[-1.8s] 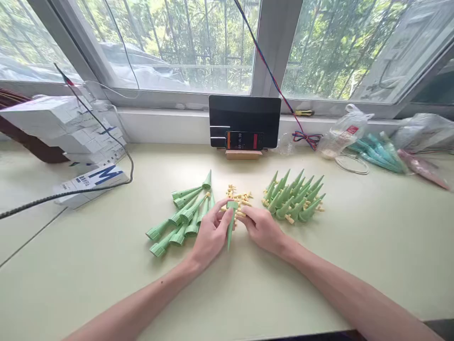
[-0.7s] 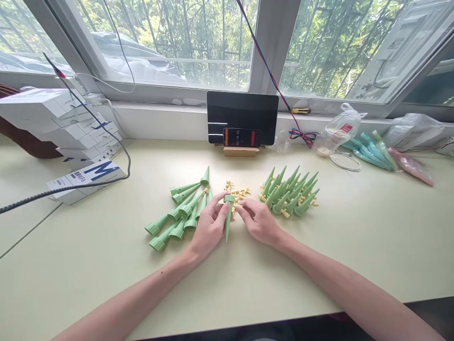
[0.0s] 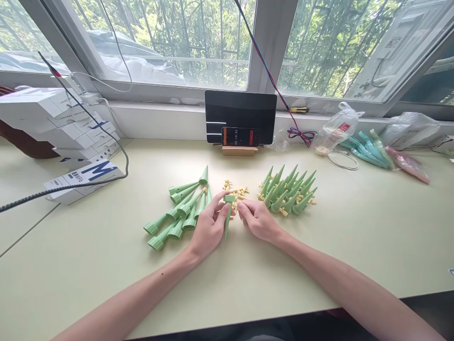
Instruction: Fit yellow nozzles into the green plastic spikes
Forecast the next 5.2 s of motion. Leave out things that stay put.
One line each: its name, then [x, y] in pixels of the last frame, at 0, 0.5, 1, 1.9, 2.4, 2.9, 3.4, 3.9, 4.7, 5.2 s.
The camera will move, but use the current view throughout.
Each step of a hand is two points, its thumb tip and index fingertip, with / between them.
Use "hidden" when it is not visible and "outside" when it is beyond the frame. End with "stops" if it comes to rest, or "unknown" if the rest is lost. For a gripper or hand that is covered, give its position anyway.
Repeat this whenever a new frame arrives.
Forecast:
green plastic spike: [228, 211] [230, 204] [231, 203] [228, 205] [227, 205] [228, 201] stops
left hand: [231, 205]/[232, 193] [235, 206]/[231, 190] [239, 208]/[232, 194] [236, 210]/[236, 204] [232, 210]/[231, 216] [233, 205]/[229, 191] [235, 209]/[232, 198] stops
right hand: [237, 204]/[244, 220] [237, 204]/[244, 220] [238, 202]/[240, 217] [236, 207]/[240, 219] [238, 206]/[243, 219] [237, 203]/[235, 207] [237, 202]/[244, 215] [239, 201]/[243, 211] [237, 203]/[240, 214] [240, 206]/[242, 215]

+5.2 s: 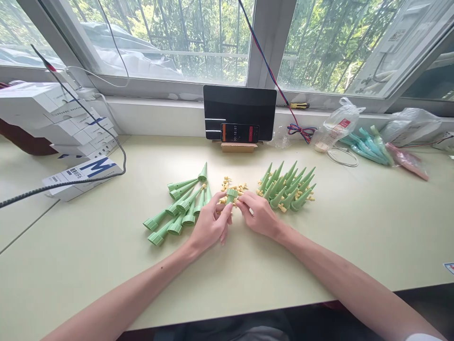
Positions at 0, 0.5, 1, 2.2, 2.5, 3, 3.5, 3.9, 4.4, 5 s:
green plastic spike: [231, 198] [231, 198] [232, 198] [232, 199] [231, 197] [231, 199] [234, 196] [234, 196] [234, 196] [218, 190]
left hand: [235, 204]/[234, 194] [235, 204]/[234, 192] [236, 205]/[234, 191] [233, 201]/[233, 192] [233, 201]/[233, 192] [233, 198]/[237, 206] [235, 201]/[238, 196] [236, 202]/[238, 196] [234, 201]/[235, 193] [223, 193]/[218, 181]
right hand: [239, 202]/[241, 211] [239, 202]/[242, 212] [239, 197]/[244, 209] [233, 201]/[239, 211] [235, 198]/[237, 210] [239, 195]/[237, 209] [230, 205]/[237, 211] [230, 205]/[237, 213] [229, 206]/[237, 213] [240, 199]/[237, 195]

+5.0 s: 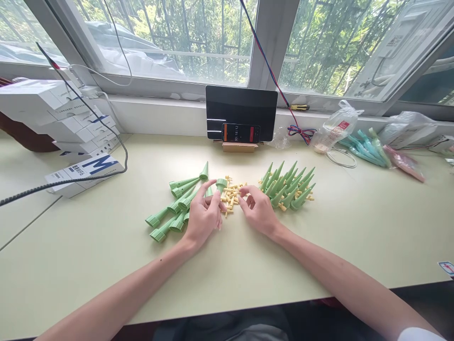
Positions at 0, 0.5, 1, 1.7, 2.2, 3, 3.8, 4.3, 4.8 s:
green plastic spike: [220, 188] [225, 195] [224, 197] stops
left hand: [224, 192]/[219, 180] [227, 201]/[227, 188] [223, 202]/[222, 188] [234, 207]/[235, 202] [243, 224]/[235, 235] [238, 216]/[237, 226] [233, 200]/[232, 206] [229, 197]/[227, 207] [227, 199]/[231, 193]

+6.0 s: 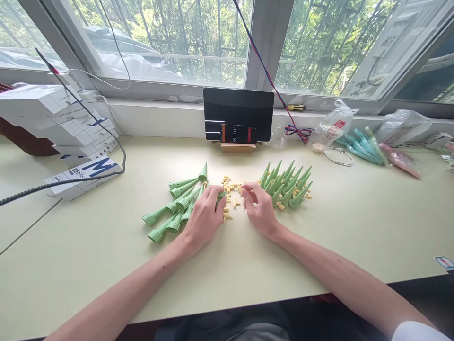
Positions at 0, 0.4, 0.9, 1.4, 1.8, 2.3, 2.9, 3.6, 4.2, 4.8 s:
green plastic spike: [221, 196] [220, 205] [222, 205] [224, 206] [223, 200] [224, 201] stops
small yellow nozzle: [240, 189] [238, 191] [232, 194] [231, 195] [232, 196] [234, 196] stops
left hand: [223, 198]/[226, 194] [224, 192]/[222, 189] [225, 193]/[224, 189] [225, 195]/[226, 191] [230, 201]/[229, 188] [231, 203]/[233, 187] [231, 204]/[234, 191] [232, 204]/[235, 191] [232, 203]/[234, 189] [233, 206]/[236, 192]
right hand: [244, 191]/[241, 192] [241, 193]/[239, 195] [238, 197]/[235, 196] [234, 199]/[232, 198] [236, 198]/[233, 198] [236, 198]/[234, 197] [236, 197]/[236, 203] [237, 197]/[238, 204] [235, 200]/[236, 198] [237, 196]/[242, 209]

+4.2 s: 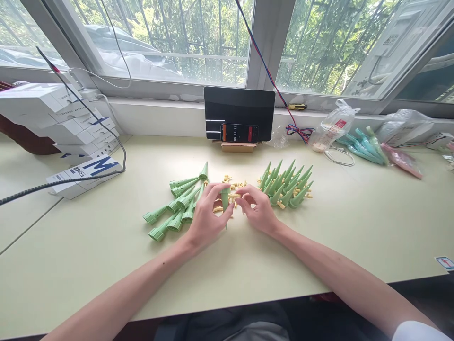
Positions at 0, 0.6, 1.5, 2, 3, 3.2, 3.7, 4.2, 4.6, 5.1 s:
right hand: [236, 199]/[237, 197] [238, 195]/[242, 208] [240, 194]/[246, 210] [236, 198]/[236, 200] [237, 195]/[244, 210] [235, 198]/[236, 200] [235, 197]/[238, 205] [234, 199]/[234, 200] [234, 199]/[236, 202] [238, 196]/[244, 209]

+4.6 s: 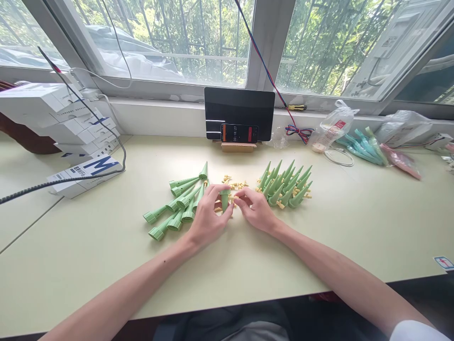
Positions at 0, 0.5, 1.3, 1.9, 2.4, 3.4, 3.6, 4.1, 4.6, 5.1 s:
green plastic spike: [225, 202] [227, 202] [226, 202] [227, 202] [227, 203] [226, 197] [227, 197] [236, 194] [238, 182] [247, 170]
left hand: [233, 203]/[234, 191] [235, 205]/[235, 192] [235, 205]/[235, 192] [235, 204]/[237, 193] [234, 205]/[237, 194] [222, 187]/[222, 184] [224, 188]/[223, 186] [231, 195]/[230, 191] [226, 192]/[228, 191] [231, 195]/[230, 197]
right hand: [234, 198]/[235, 202] [237, 195]/[244, 209] [237, 198]/[243, 208] [238, 198]/[246, 210] [238, 196]/[246, 210] [231, 209]/[231, 200] [232, 208]/[231, 204] [247, 197]/[240, 195] [246, 186]/[241, 186] [248, 161]/[247, 167]

